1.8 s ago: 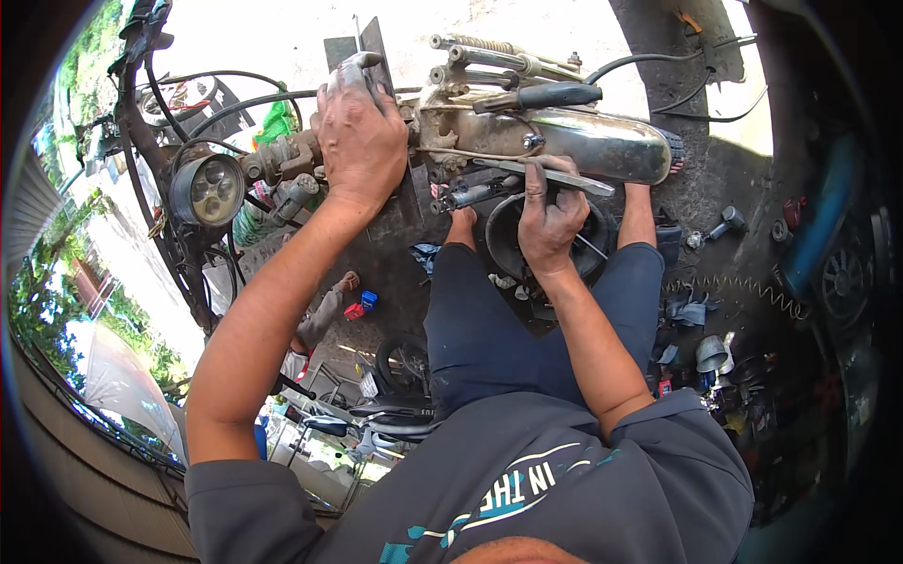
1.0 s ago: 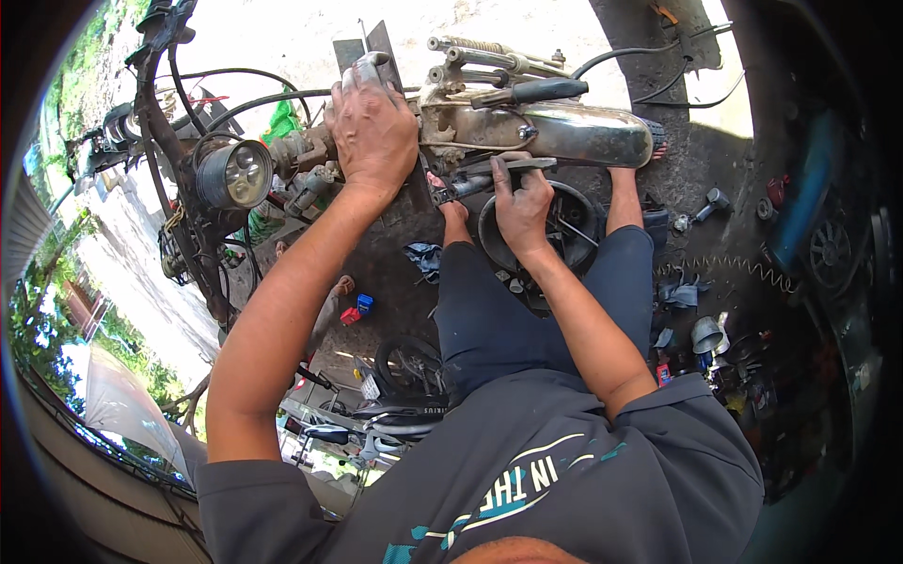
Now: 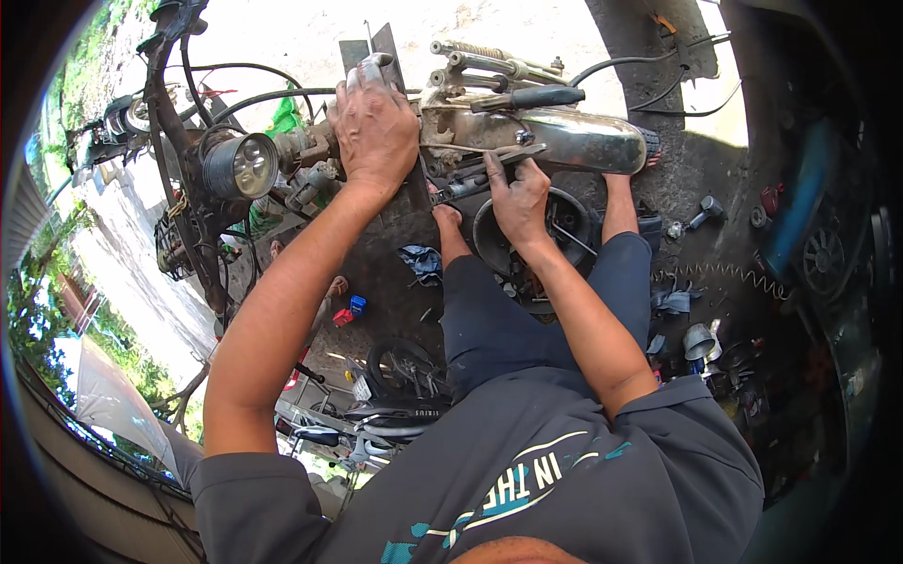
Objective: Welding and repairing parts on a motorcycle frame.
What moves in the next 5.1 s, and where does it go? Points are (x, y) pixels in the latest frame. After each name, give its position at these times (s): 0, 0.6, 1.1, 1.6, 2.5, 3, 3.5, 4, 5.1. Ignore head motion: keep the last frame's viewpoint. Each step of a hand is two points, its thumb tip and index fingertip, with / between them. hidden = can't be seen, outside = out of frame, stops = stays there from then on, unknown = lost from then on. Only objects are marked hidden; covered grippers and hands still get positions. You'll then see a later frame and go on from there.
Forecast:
steel vernier caliper: (508, 157) (522, 154) (501, 157) (515, 163) (531, 153) (512, 156) (515, 159) (511, 157) (532, 171)

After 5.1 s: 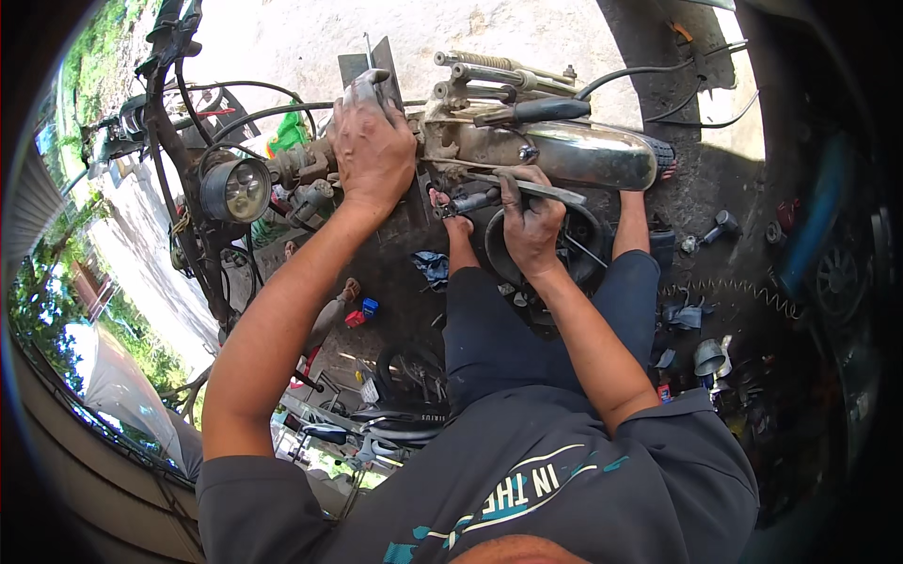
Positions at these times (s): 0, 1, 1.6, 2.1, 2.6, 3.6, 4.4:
steel vernier caliper: (539, 189) hidden (519, 193) (722, 166) (693, 137) hidden hidden
orange welding electrode holder: (684, 34) (684, 34) (684, 34) (684, 34) (684, 34) (777, 96) hidden
left hand: (388, 105)/(372, 84) (389, 104)/(376, 84) (388, 105)/(377, 83) (372, 111)/(359, 93) (332, 125)/(323, 106) (364, 114)/(355, 95) (363, 118)/(350, 99)
right hand: (495, 190)/(498, 186) (505, 240)/(494, 220) (487, 191)/(491, 181) (714, 151)/(696, 147) (692, 135)/(698, 144) (771, 115)/(762, 117) (799, 83)/(793, 76)

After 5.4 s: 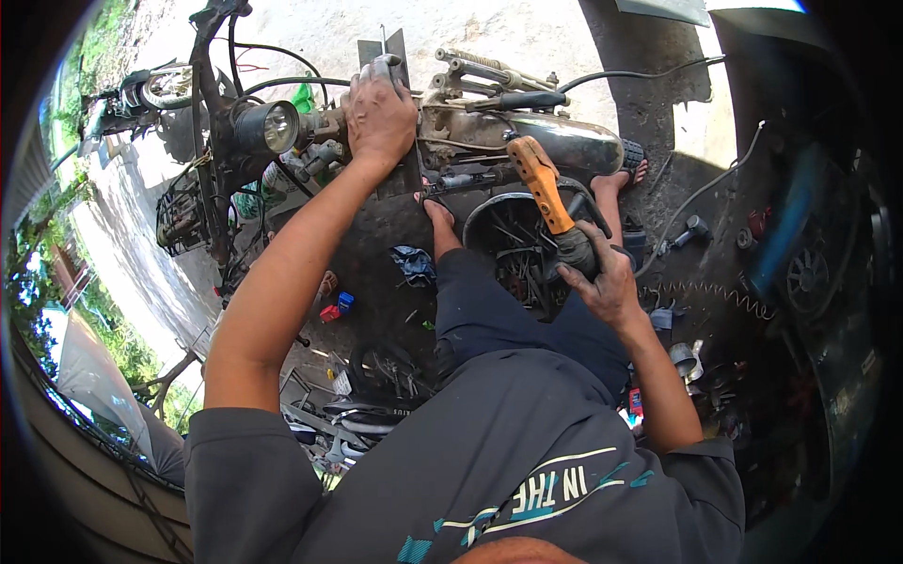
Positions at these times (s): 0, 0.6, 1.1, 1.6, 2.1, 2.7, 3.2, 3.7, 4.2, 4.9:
orange welding electrode holder: (552, 209) (532, 213) (527, 213) stops
right hand: (560, 270)/(577, 223) (538, 265)/(556, 227) (534, 265)/(551, 226) stops

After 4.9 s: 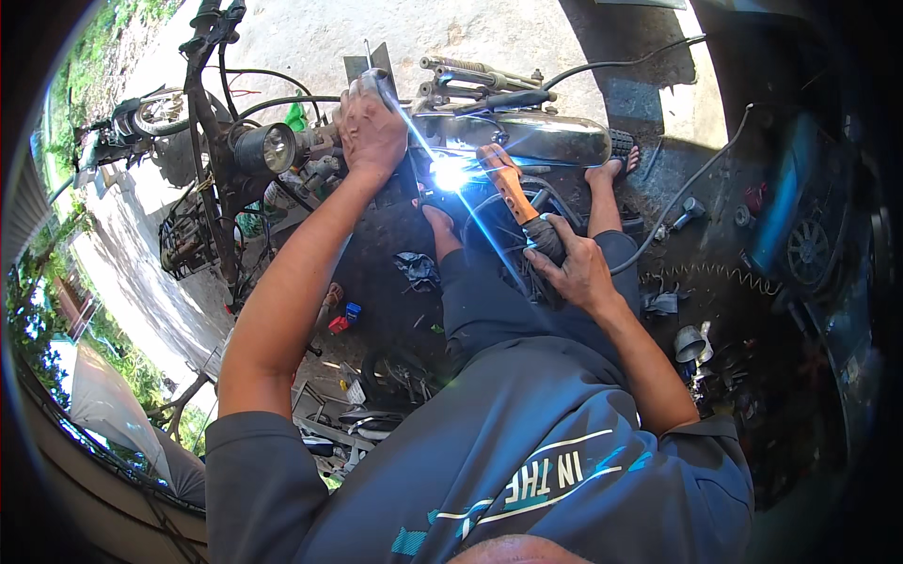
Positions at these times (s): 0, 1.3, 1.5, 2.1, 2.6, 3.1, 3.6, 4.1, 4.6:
orange welding electrode holder: (519, 204) (519, 202) (519, 203) (535, 191) (526, 199) (524, 215) (518, 211) stops

